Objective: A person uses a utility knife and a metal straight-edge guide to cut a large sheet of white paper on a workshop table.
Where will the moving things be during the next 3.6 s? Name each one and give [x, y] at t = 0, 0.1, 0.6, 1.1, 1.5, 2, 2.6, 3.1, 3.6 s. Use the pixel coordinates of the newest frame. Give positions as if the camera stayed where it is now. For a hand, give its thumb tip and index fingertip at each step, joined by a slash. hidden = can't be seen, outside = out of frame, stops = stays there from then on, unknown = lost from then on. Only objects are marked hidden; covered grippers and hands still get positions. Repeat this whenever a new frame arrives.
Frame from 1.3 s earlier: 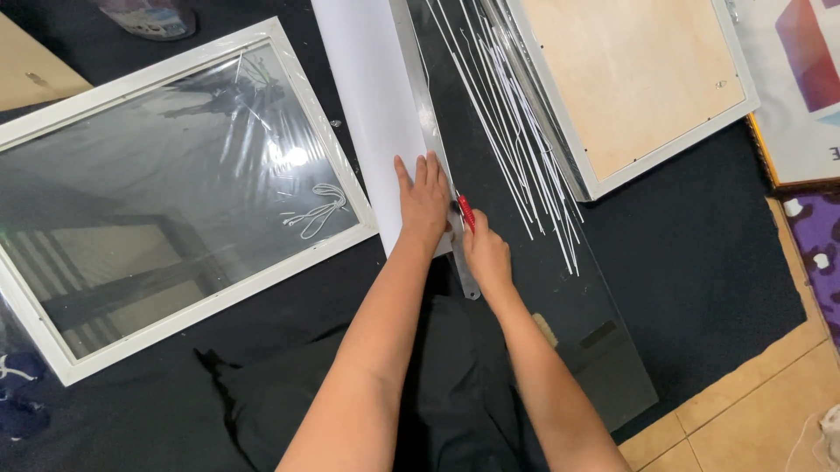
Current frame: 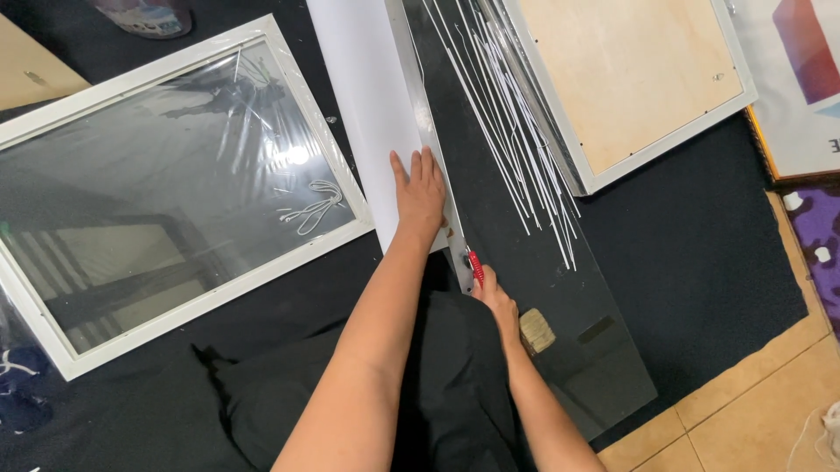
red utility knife: [476, 267] [475, 267] [478, 273] [484, 279] [463, 196] [460, 198] [483, 288] [478, 185] [528, 178]
thin white paper strip: [434, 121] [434, 121] [434, 121] [434, 121] [434, 121] [434, 121] [434, 121] [435, 120] [473, 107]
left hand: [442, 228]/[435, 157] [442, 228]/[435, 158] [440, 228]/[434, 158] [439, 227]/[434, 158] [437, 211]/[435, 160] [432, 187]/[435, 159] [440, 228]/[436, 159] [439, 220]/[436, 158] [440, 228]/[437, 160]
right hand: [479, 281]/[482, 270] [479, 280]/[483, 269] [479, 286]/[482, 273] [487, 292]/[492, 281] [460, 211]/[467, 200] [460, 216]/[465, 204] [488, 305]/[493, 290] [459, 212]/[484, 188] [503, 211]/[535, 185]

